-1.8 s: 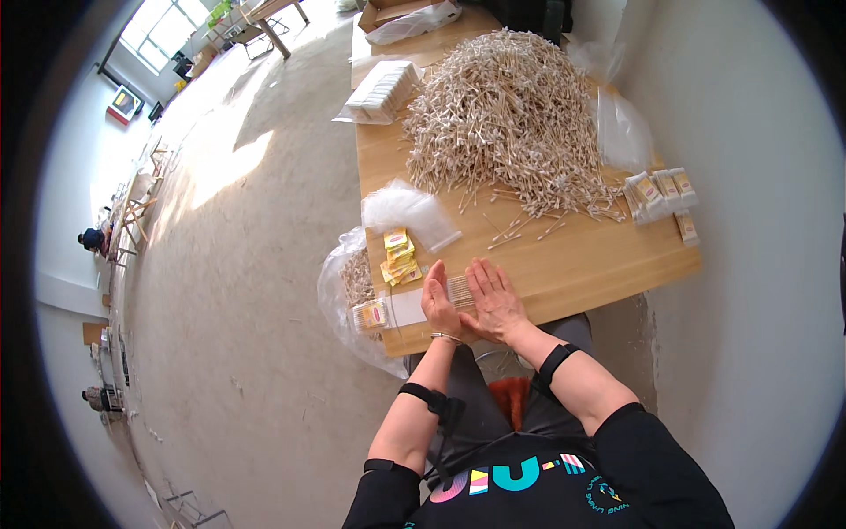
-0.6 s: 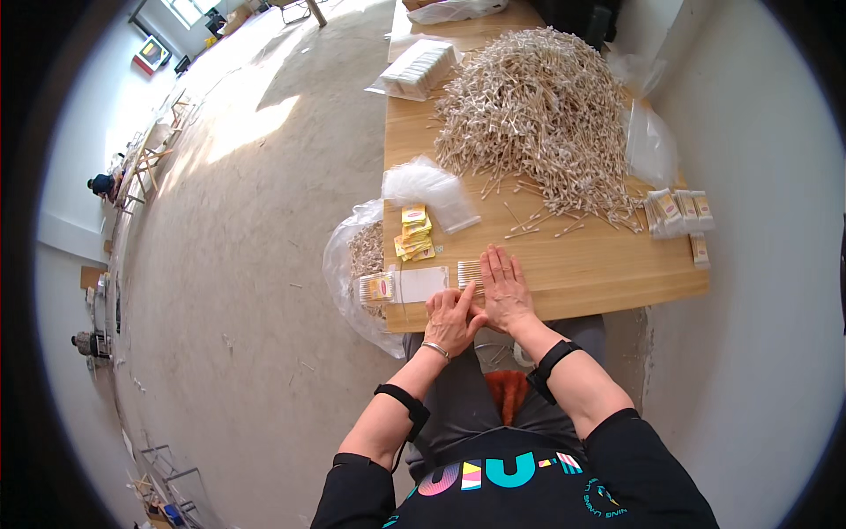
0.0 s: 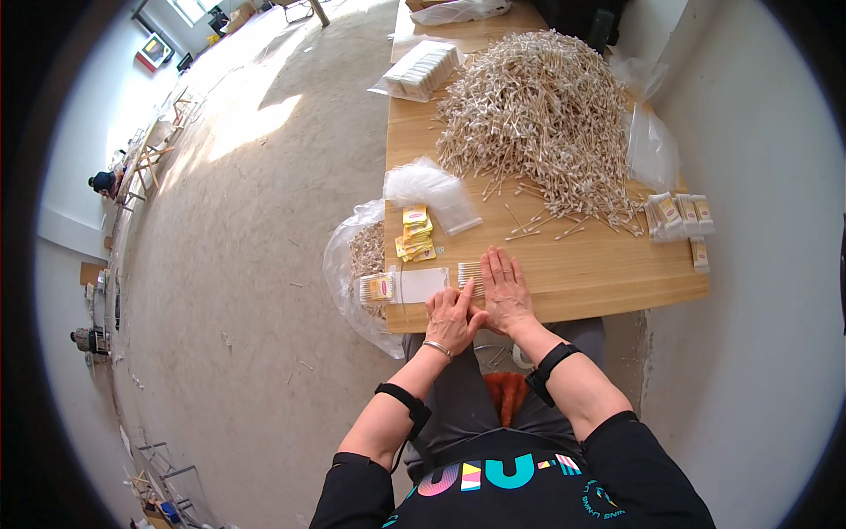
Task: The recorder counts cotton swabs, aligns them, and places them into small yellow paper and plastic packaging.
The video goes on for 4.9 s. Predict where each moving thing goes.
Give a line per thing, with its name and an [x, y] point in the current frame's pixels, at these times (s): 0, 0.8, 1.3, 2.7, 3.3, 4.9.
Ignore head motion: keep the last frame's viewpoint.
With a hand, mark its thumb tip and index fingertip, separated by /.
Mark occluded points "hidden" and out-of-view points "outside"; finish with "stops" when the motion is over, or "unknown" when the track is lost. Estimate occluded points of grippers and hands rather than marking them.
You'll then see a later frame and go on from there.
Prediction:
bunch of cotton swabs: [473, 279] [474, 279] [476, 279] [469, 280] hidden [455, 284]
left hand: [486, 314]/[470, 282] [487, 307]/[468, 274] [487, 299]/[467, 270] [462, 260]/[459, 257] [457, 263]/[453, 261] [430, 270]/[439, 254]

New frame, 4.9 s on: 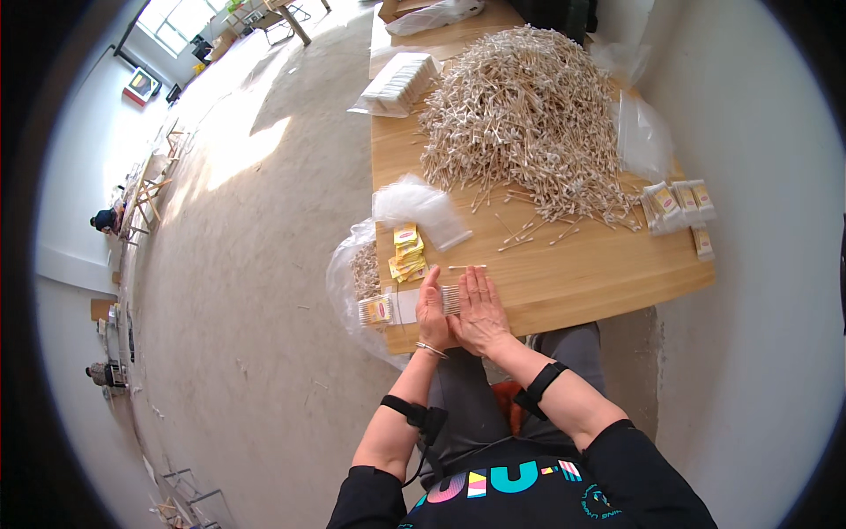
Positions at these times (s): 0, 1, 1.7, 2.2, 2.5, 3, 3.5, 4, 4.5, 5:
small plastic swab packet with yellow label: [375, 309] [375, 309] [375, 309] [375, 309] [383, 310] [393, 310] [393, 306] [384, 305] [376, 308] [376, 309]
bunch of cotton swabs: [453, 299] [454, 298] [427, 302] [426, 304] [417, 304] [403, 308] [404, 304] hidden hidden hidden
left hand: [426, 287]/[435, 270] [434, 286]/[440, 268] [407, 291]/[417, 273] [394, 302]/[392, 284] [365, 303]/[356, 289] [370, 295]/[379, 285] [370, 292]/[380, 281] [376, 291]/[385, 280] [393, 296]/[380, 278] [502, 290]/[503, 273]

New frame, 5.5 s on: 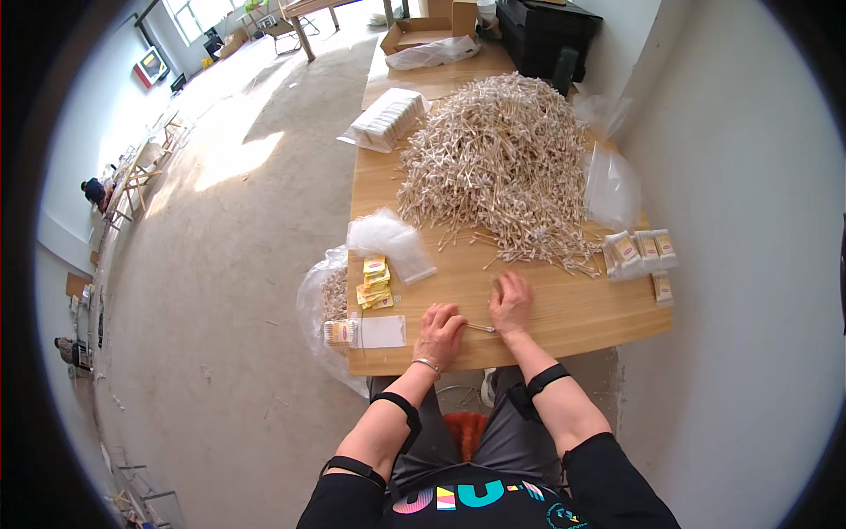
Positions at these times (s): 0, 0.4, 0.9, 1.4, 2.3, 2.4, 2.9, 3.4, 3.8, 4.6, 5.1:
left hand: [464, 327]/[463, 321] [459, 324]/[460, 297] [465, 328]/[471, 317] [468, 326]/[469, 314] [468, 330]/[468, 314] [468, 330]/[467, 315] [468, 331]/[464, 318] [464, 330]/[455, 316] [461, 328]/[449, 311] [472, 332]/[464, 301] [466, 324]/[468, 316]
right hand: [493, 292]/[500, 277] [478, 316]/[473, 300] [494, 330]/[494, 324] [516, 305]/[516, 303] [478, 292]/[471, 279] [493, 286]/[489, 272] [475, 311]/[474, 303] [469, 300]/[472, 286] [464, 288]/[466, 281] [490, 310]/[486, 301] [509, 304]/[509, 299]

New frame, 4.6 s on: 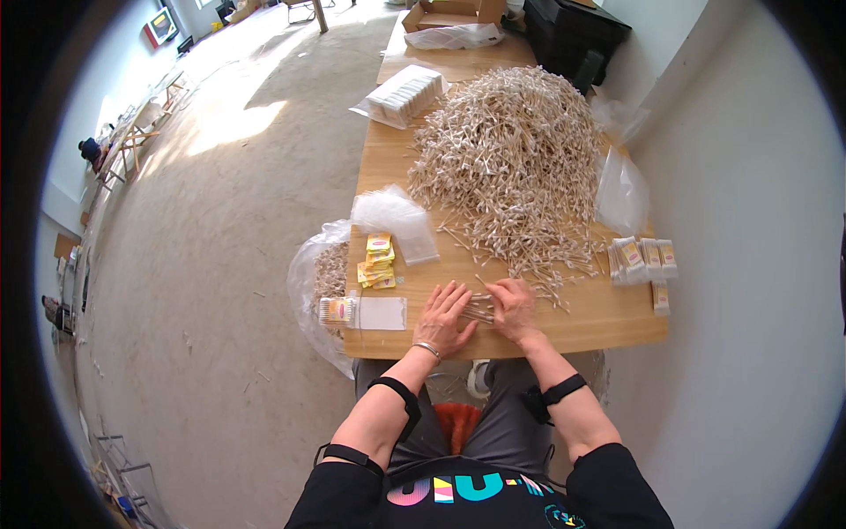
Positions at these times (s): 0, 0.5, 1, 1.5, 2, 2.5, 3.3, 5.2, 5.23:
bunch of cotton swabs: [478, 307] [477, 305] [469, 307] [475, 308] [477, 308] [477, 307] [475, 310] [462, 308] [460, 307]
left hand: [472, 321]/[467, 289] [466, 312]/[469, 305] [468, 313]/[461, 289] [470, 319]/[466, 293] [468, 315]/[471, 303] [467, 316]/[469, 296] [468, 316]/[465, 295] [482, 335]/[468, 291] [483, 336]/[467, 291]
right hand: [492, 300]/[488, 291] [511, 296]/[511, 291] [480, 300]/[481, 296] [519, 299]/[520, 289] [517, 294]/[519, 289] [488, 302]/[484, 297] [504, 285]/[508, 282] [503, 305]/[510, 286] [500, 305]/[507, 287]

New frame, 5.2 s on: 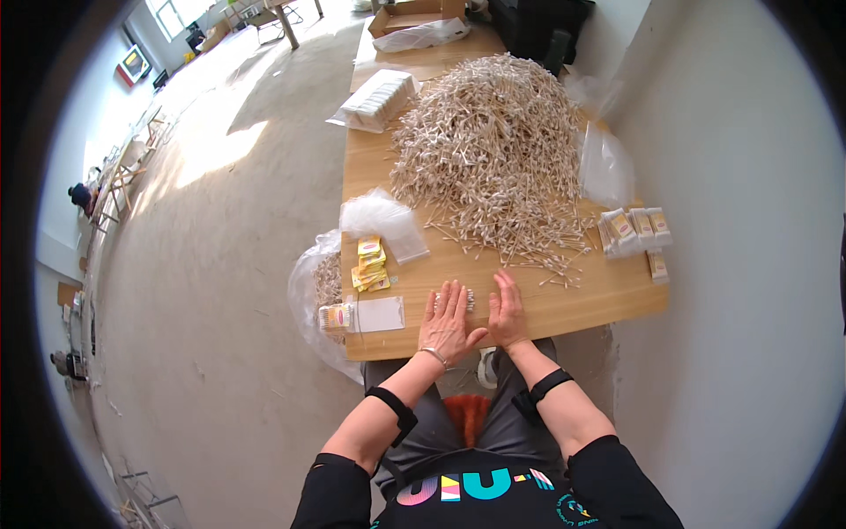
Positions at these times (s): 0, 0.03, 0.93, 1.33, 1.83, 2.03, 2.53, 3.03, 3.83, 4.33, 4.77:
left hand: [480, 326]/[461, 285] [482, 327]/[461, 284] [441, 304]/[425, 279] [429, 297]/[422, 277] [427, 294]/[425, 276] unknown
right hand: [498, 293]/[503, 275] [495, 295]/[500, 276] [456, 317]/[467, 280] [443, 327]/[454, 283] [467, 290]/[475, 265] [464, 294]/[470, 267] [449, 336]/[450, 301] [455, 306]/[457, 301] [468, 303]/[477, 274] [464, 295]/[467, 266] [448, 334]/[461, 293]

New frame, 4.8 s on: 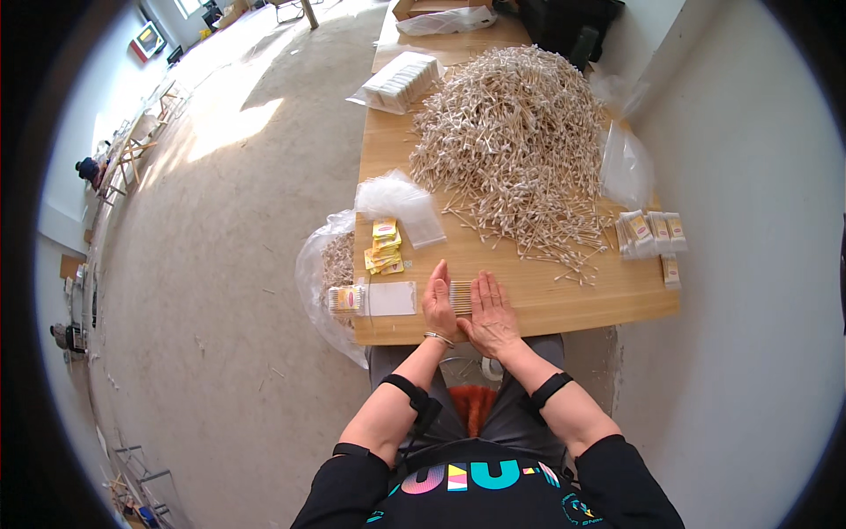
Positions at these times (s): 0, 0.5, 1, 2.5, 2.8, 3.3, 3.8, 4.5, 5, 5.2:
left hand: [438, 280]/[442, 263] [435, 282]/[442, 266] [427, 274]/[434, 259] [465, 325]/[455, 299] [467, 324]/[454, 295] [468, 322]/[453, 292] [469, 317]/[451, 286] [470, 309]/[449, 280] [469, 306]/[448, 280] [466, 298]/[452, 287]
right hand: [461, 321]/[476, 281] [455, 319]/[471, 279] [446, 310]/[465, 271] [459, 309]/[466, 269] unknown

